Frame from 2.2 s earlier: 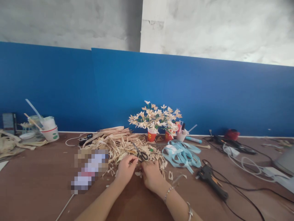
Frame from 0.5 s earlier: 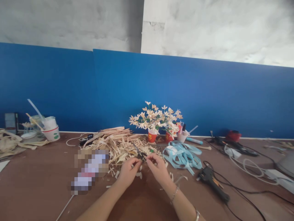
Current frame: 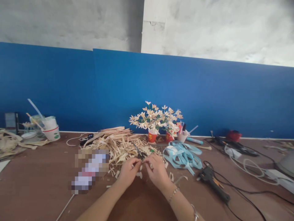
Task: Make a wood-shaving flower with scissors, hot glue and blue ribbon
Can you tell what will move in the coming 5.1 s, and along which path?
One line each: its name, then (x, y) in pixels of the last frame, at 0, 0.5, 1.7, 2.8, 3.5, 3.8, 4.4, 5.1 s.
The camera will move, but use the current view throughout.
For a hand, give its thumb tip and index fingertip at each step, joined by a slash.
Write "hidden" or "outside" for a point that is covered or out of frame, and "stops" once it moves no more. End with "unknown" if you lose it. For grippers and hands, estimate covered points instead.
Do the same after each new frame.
left hand: (140, 161)/(141, 168) (141, 162)/(142, 168) (141, 163)/(142, 169) (140, 161)/(141, 166) (139, 162)/(142, 163) (139, 162)/(142, 164) (137, 159)/(138, 160) (136, 159)/(138, 160)

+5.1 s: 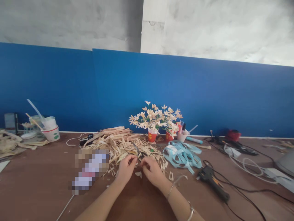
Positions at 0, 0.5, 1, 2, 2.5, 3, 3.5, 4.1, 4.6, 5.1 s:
small wood-shaving flower: (138, 158) (139, 159) (140, 159) (141, 160) (141, 160) (141, 160) (141, 159) (142, 161) stops
left hand: (136, 159)/(138, 159) (137, 159)/(139, 160) (139, 160)/(140, 161) (140, 161)/(141, 162) (140, 161)/(141, 163) (141, 161)/(142, 164) (140, 161)/(141, 163) (140, 163)/(142, 163) (140, 164)/(142, 165) (139, 165)/(141, 166)
right hand: (146, 166)/(141, 166) (144, 163)/(142, 164) (145, 161)/(144, 158) (146, 162)/(144, 163) (146, 162)/(143, 163) (146, 162)/(143, 163) (146, 162)/(144, 162) (147, 159)/(147, 163) stops

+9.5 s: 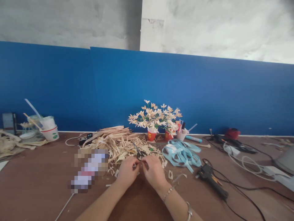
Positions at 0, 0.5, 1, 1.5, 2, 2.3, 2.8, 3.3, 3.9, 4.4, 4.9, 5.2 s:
black hot glue gun: (210, 177) (210, 177) (210, 177) (212, 174) (213, 173) (204, 164) (151, 169) stops
right hand: (145, 163)/(142, 163) (144, 162)/(142, 162) (146, 162)/(143, 159) (190, 161)/(187, 158) (216, 179)/(216, 175) (196, 166)/(196, 164) (155, 172)/(154, 172) (155, 174)/(154, 172) (155, 174)/(154, 172) (156, 175)/(155, 173) stops

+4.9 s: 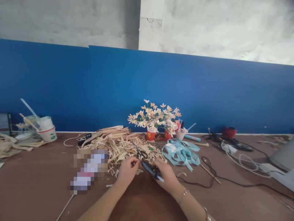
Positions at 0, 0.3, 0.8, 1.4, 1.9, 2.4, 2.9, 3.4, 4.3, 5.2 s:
black hot glue gun: (151, 169) (151, 169) (168, 162) (205, 163) (212, 177) stops
wood-shaving petal: (139, 171) (139, 171) (139, 171) (139, 171) (139, 171) (141, 161) (141, 163) hidden hidden hidden
right hand: (156, 174)/(155, 172) (158, 174)/(155, 171) (175, 171)/(171, 162) (199, 171)/(196, 168) (143, 170)/(141, 164) (145, 164)/(140, 161) (146, 164)/(143, 164) stops

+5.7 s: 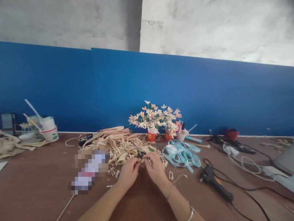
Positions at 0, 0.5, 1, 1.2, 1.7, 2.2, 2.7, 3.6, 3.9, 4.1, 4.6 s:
left hand: (139, 163)/(141, 165) (138, 163)/(140, 159) (139, 163)/(141, 164) (139, 164)/(141, 166) (139, 165)/(141, 166) (141, 163)/(141, 165) (139, 163)/(140, 166) (141, 166)/(141, 170) (142, 167)/(143, 169) (141, 165)/(143, 166) (140, 164)/(143, 166)
right hand: (148, 160)/(144, 159) (147, 158)/(146, 161) (146, 160)/(145, 162) (146, 160)/(145, 162) (146, 159)/(146, 162) (146, 159)/(147, 164) (145, 163)/(143, 164) (147, 158)/(143, 154) (146, 160)/(145, 162) (147, 159)/(146, 162) (148, 158)/(145, 159)

